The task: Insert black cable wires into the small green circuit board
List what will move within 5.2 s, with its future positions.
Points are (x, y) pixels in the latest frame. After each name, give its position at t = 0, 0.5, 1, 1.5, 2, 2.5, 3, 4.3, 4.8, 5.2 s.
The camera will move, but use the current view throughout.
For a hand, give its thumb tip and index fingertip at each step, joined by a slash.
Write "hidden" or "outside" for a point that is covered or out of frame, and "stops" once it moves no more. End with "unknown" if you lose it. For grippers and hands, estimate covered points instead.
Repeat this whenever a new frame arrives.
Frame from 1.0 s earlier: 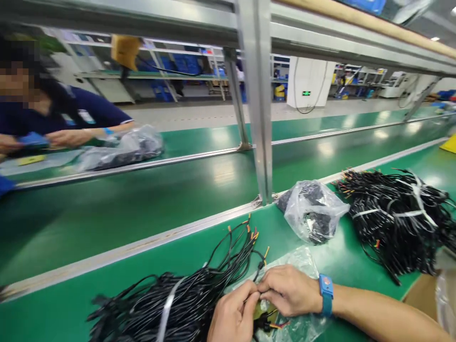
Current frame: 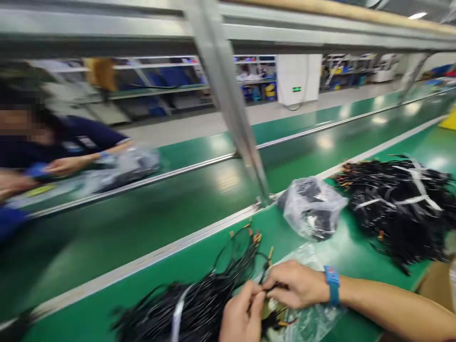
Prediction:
black cable with stripped wire ends: (265, 291) (259, 297) (259, 300) outside hidden hidden hidden hidden hidden hidden
black cable with stripped wire ends: hidden hidden hidden hidden hidden (258, 297) (253, 287) (256, 300) (259, 292) (251, 304)
small black cable grommet: (262, 288) (257, 297) (255, 301) outside hidden hidden hidden hidden hidden hidden
small black cable grommet: hidden hidden hidden hidden hidden (301, 220) (302, 220) (260, 280) (271, 257) (258, 291)
right hand: (264, 299)/(262, 294) (261, 302)/(259, 303) (260, 306)/(258, 307) (298, 217)/(306, 226) (301, 226)/(305, 226) (305, 225)/(305, 225) (305, 222)/(302, 224) (264, 304)/(261, 303) (272, 257)/(269, 260) (257, 296)/(256, 290)

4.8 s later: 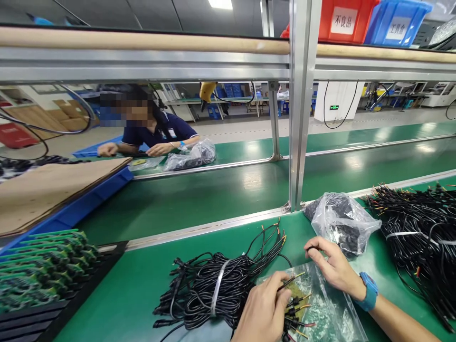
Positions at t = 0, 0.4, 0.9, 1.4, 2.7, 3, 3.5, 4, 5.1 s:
black cable with stripped wire ends: (292, 278) (290, 282) (292, 280) (289, 278) (289, 285) (288, 287) (293, 282) (288, 288) (292, 282)
small black cable grommet: (308, 251) (296, 274) (294, 279) (294, 276) (290, 284) (288, 286) (289, 282) (287, 286) (288, 282)
left hand: (285, 290)/(290, 285) (287, 288)/(294, 292) (288, 286)/(294, 294) (281, 286)/(284, 284) (282, 284)/(283, 296) (281, 286)/(283, 299) (282, 285)/(283, 297) (282, 286)/(281, 303) (282, 283)/(282, 299)
right hand: (310, 251)/(305, 253) (298, 276)/(293, 274) (295, 281)/(291, 280) (297, 281)/(292, 278) (294, 287)/(294, 290) (293, 291)/(292, 296) (295, 286)/(295, 287) (291, 292)/(292, 294) (293, 293)/(289, 279)

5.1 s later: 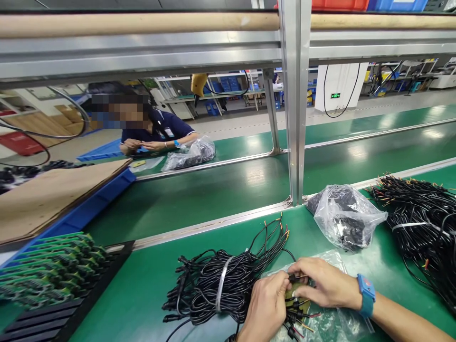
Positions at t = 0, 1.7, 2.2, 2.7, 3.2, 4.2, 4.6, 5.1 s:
black cable with stripped wire ends: hidden hidden (292, 267) (288, 272) (288, 279) (287, 283) (291, 279) (296, 290)
small black cable grommet: hidden hidden hidden (322, 229) (296, 274) (300, 276) (305, 254) (300, 266)
left hand: (284, 279)/(285, 295) (206, 306)/(210, 289) (279, 279)/(286, 276) (280, 283)/(283, 293) (275, 291)/(278, 301) (277, 286)/(281, 294) (281, 283)/(287, 284) (294, 291)/(301, 288)

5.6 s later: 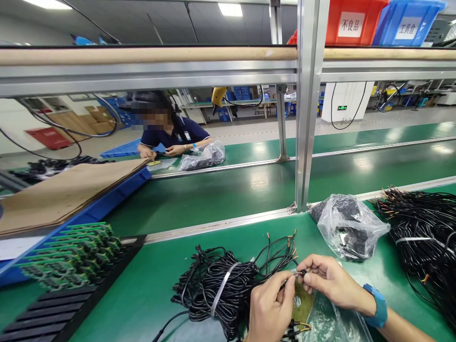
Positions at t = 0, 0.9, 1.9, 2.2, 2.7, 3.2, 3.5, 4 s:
black cable with stripped wire ends: (295, 276) (297, 280) (294, 283) (293, 286) (291, 288) (296, 283) (293, 286) (298, 284)
small black cable grommet: (302, 274) (298, 279) (295, 283) stops
left hand: (290, 279)/(296, 281) (289, 283)/(292, 291) (287, 284)/(286, 301) (287, 286)/(284, 305) (286, 285)/(283, 303) (282, 288)/(285, 300) (281, 290)/(285, 302) (284, 286)/(286, 300)
right hand: (302, 279)/(298, 275) (302, 283)/(300, 283) (299, 290)/(300, 291) (298, 291)/(298, 295) (296, 292)/(295, 296) (298, 288)/(298, 288) (298, 291)/(298, 294) (298, 289)/(297, 287)

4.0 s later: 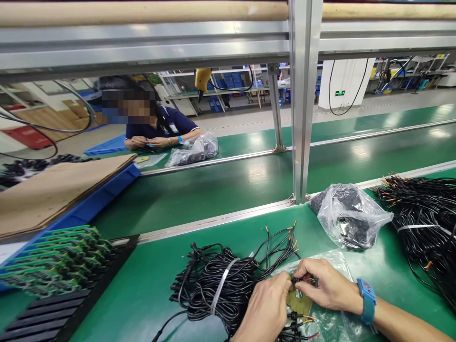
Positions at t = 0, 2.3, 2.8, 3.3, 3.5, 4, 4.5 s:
black cable with stripped wire ends: hidden hidden hidden hidden (292, 253) (300, 258) (293, 284)
right hand: (299, 285)/(298, 283) (352, 224)/(346, 225) (343, 221)/(350, 236) (348, 224)/(343, 224) (345, 226)/(342, 225) (348, 229)/(342, 229) (342, 221)/(345, 226)

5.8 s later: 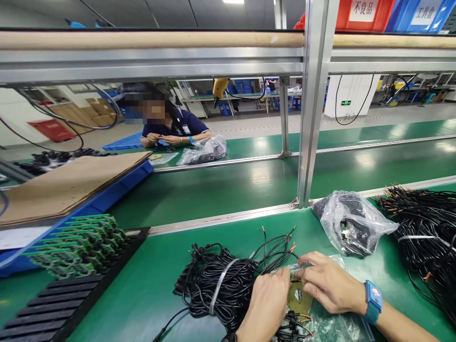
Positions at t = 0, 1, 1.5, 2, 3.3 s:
small black cable grommet: (302, 263) (307, 262) (308, 263) (307, 264) (298, 278)
left hand: (282, 283)/(286, 286) (296, 277)/(301, 284) (296, 273)/(301, 281) (297, 274)/(300, 282) (289, 278)/(292, 290)
right hand: (304, 293)/(301, 293) (309, 264)/(302, 262) (310, 264)/(303, 262) (307, 268)/(304, 265) (301, 285)/(301, 286)

